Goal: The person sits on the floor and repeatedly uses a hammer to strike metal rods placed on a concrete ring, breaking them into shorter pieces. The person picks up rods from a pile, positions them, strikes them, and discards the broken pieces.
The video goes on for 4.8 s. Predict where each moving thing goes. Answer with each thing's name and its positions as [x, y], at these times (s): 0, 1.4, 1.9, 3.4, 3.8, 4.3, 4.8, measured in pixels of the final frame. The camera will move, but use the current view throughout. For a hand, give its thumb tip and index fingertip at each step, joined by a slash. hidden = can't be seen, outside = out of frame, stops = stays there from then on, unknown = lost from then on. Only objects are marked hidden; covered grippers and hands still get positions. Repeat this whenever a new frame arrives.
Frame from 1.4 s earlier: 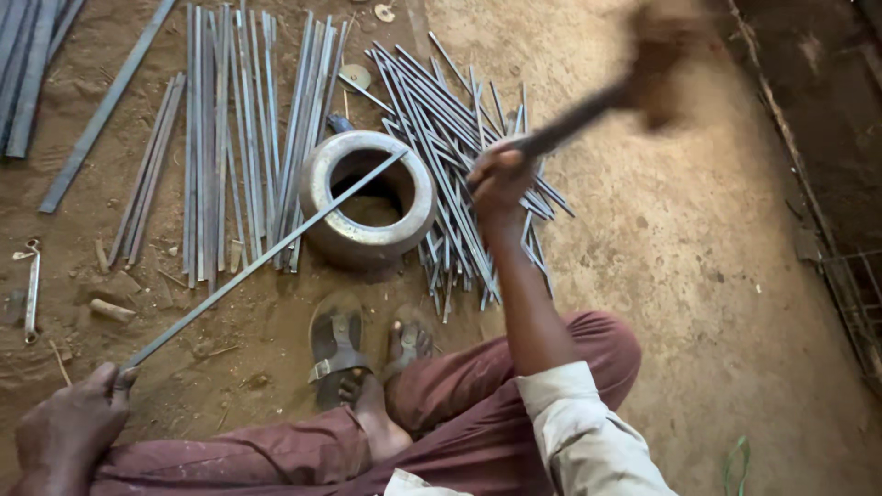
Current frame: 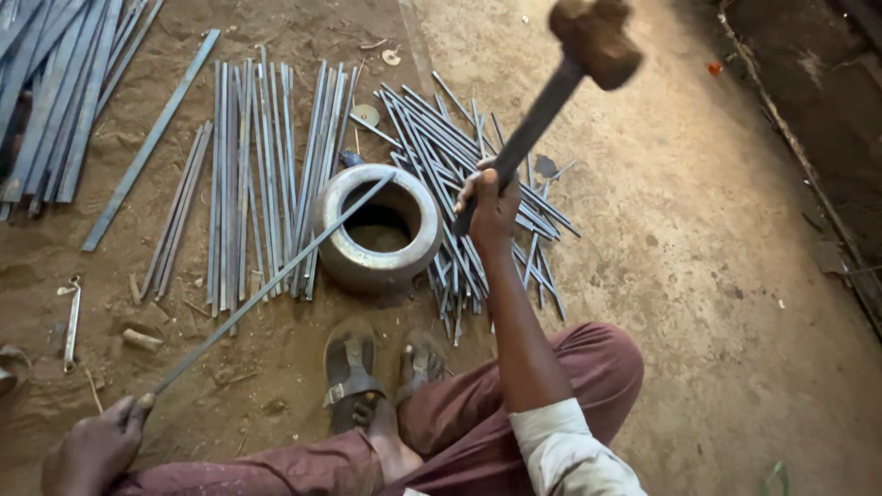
hammer with metal handle: [544, 110] [445, 239] [439, 247] stops
long square metal rod: [269, 287] [267, 283] [273, 280] [381, 248] [383, 244] [384, 243] [370, 239]
left hand: [142, 402]/[128, 405] [149, 383]/[142, 382] [158, 387]/[146, 386] [379, 375]/[384, 370] [392, 356]/[407, 349] [390, 344]/[409, 337] [352, 367]/[366, 367]
right hand: [490, 176]/[482, 169] [442, 270]/[445, 286] [436, 274]/[439, 291] [432, 264]/[426, 282] stops

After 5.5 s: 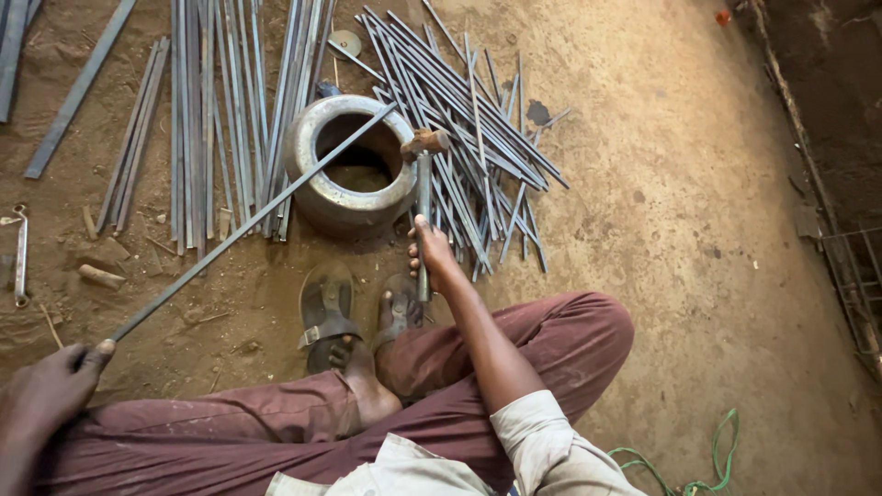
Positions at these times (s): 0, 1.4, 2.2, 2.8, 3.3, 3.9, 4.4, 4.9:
hammer with metal handle: [423, 200] [436, 171] [563, 55] [477, 109] [561, 58] [420, 137] [438, 208] [438, 210]
long square metal rod: [248, 226] [232, 233] [229, 233] [215, 214] [203, 221] [207, 241] [254, 236] [389, 247]
left hand: [110, 346]/[92, 360] [92, 333]/[73, 372] [81, 338]/[66, 374] [75, 334]/[80, 356] [54, 342]/[63, 354] [50, 347]/[56, 360] [103, 357]/[96, 361] [376, 363]/[389, 365]
right hand: [420, 218]/[414, 235] [437, 197]/[434, 219] [503, 112]/[490, 111] [465, 145]/[455, 166] [513, 117]/[495, 121] [413, 151]/[412, 172] [430, 234]/[427, 251] [431, 237]/[428, 252]

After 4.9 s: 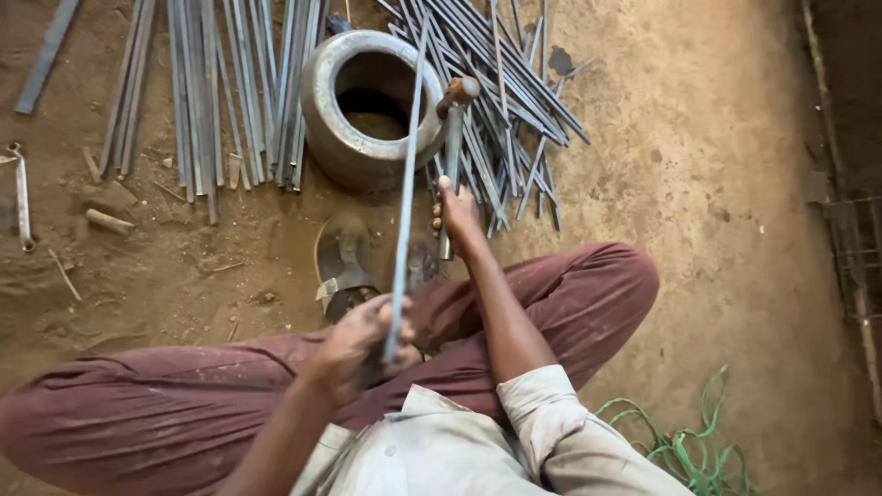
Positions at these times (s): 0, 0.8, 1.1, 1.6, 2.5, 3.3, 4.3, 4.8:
hammer with metal handle: [452, 152] [446, 129] [443, 133] [443, 152] [447, 150] [472, 84] [441, 173] [563, 30]
long square metal rod: [408, 186] [451, 146] [447, 148] [405, 172] [369, 143] [351, 155] [338, 160] [318, 147]
left hand: [393, 305]/[406, 308] [452, 218]/[472, 216] [441, 225]/[462, 229] [374, 287]/[388, 289] [288, 282]/[291, 282] [258, 279]/[246, 290] [276, 286]/[291, 291] [196, 289]/[196, 279]
right hand: [444, 181]/[440, 197] [429, 182]/[432, 197] [431, 184]/[433, 202] [432, 180]/[431, 199] [434, 177]/[436, 195] [468, 142]/[461, 158] [436, 212]/[434, 225] [516, 107]/[496, 102]

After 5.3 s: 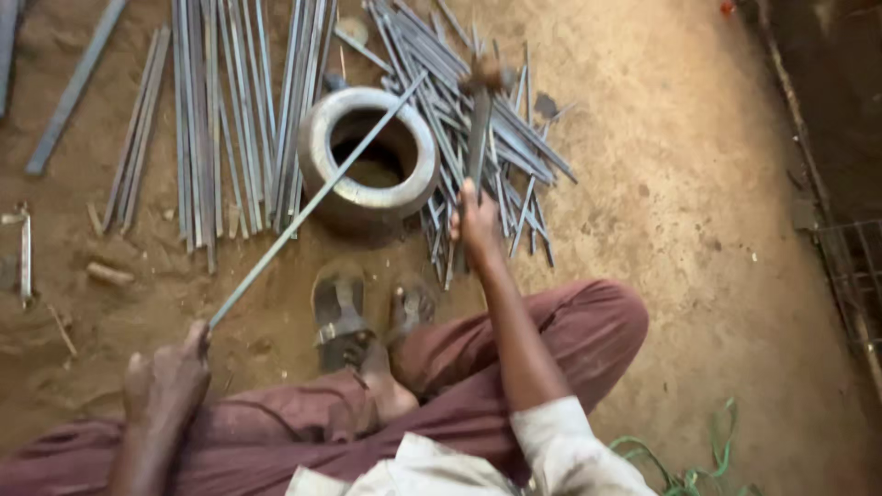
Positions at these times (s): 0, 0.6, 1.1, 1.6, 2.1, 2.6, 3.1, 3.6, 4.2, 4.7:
hammer with metal handle: [477, 145] [442, 194] [439, 194] [446, 163] [410, 137] [449, 189] [440, 190] [439, 194] [438, 195] [528, 156]
long square metal rod: [314, 201] [328, 231] [361, 241] [306, 197] [296, 196] [312, 236] [383, 241] [402, 217] [380, 192] [389, 132]
left hand: [196, 342]/[196, 337] [277, 347]/[292, 358] [339, 351]/[353, 354] [209, 322]/[199, 331] [200, 324]/[192, 335] [262, 347]/[272, 342] [380, 329]/[399, 313] [409, 275]/[431, 269] [383, 293]/[391, 291] [454, 275]/[451, 272]
right hand: [466, 186]/[458, 207] [441, 223]/[440, 243] [438, 223]/[437, 242] [445, 200]/[435, 219] [416, 170]/[420, 190] [445, 219]/[444, 240] [437, 220]/[436, 240] [436, 221]/[434, 239] [435, 222]/[435, 242] [517, 177]/[499, 192]

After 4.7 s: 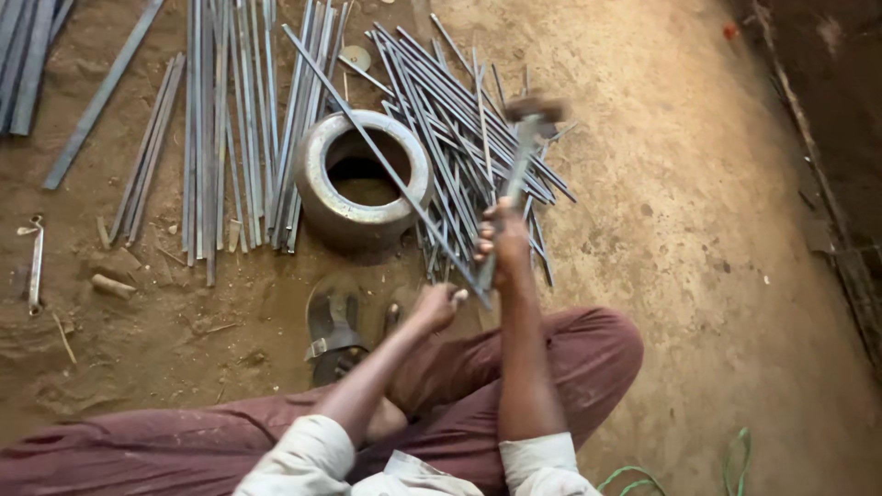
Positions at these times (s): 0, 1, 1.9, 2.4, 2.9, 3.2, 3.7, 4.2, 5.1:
hammer with metal handle: [515, 182] [533, 185] [451, 230] [452, 227] [451, 225] [452, 225] [515, 106] [414, 150] [445, 195]
long square metal rod: [387, 165] [318, 199] [352, 237] [331, 301] [323, 336] [313, 294] [272, 241] [279, 235] [292, 233]
left hand: [454, 301]/[451, 299] [315, 197]/[310, 189] [342, 311]/[356, 309] [316, 385]/[334, 370] [303, 435]/[321, 417] [283, 414]/[280, 391] [159, 359]/[160, 337] [162, 350]/[166, 328] [183, 355]/[200, 349]
right hand: [506, 202]/[490, 217] [519, 212]/[503, 226] [453, 244]/[438, 249] [455, 241]/[441, 246] [453, 241]/[439, 247] [455, 239]/[440, 246] [476, 167]/[483, 144] [416, 200]/[423, 210] [443, 221]/[450, 229]

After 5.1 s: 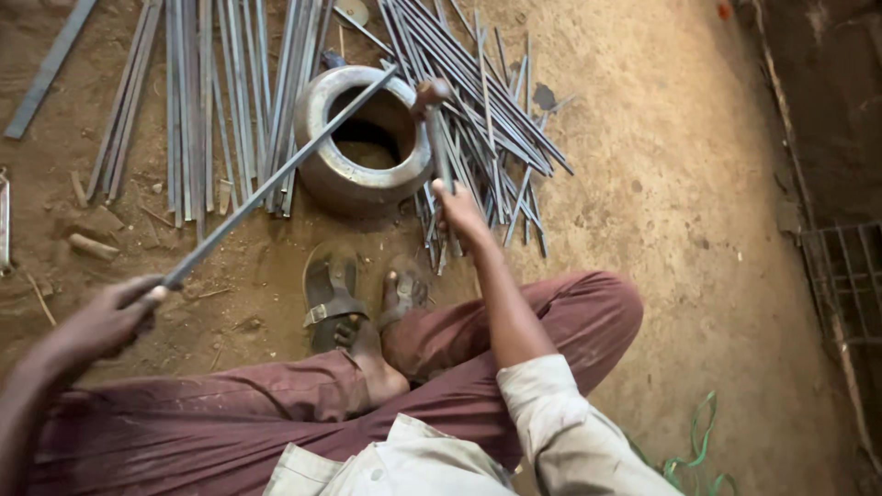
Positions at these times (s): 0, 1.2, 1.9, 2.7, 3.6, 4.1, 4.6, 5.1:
hammer with metal handle: [438, 149] [414, 118] [448, 176] [436, 166] stops
long square metal rod: [276, 179] [306, 165] [348, 218] [400, 211] [402, 199] [405, 199] [410, 203] [407, 206]
left hand: [160, 301]/[177, 296] [224, 278]/[223, 265] [330, 271]/[350, 269] [398, 243]/[422, 241] [398, 238]/[420, 232] [403, 237]/[421, 232] [414, 238]/[429, 234] [404, 240]/[426, 232]
right hand: [436, 176]/[441, 185] [409, 160]/[417, 165] [442, 198]/[439, 214] [426, 200]/[429, 213] stops

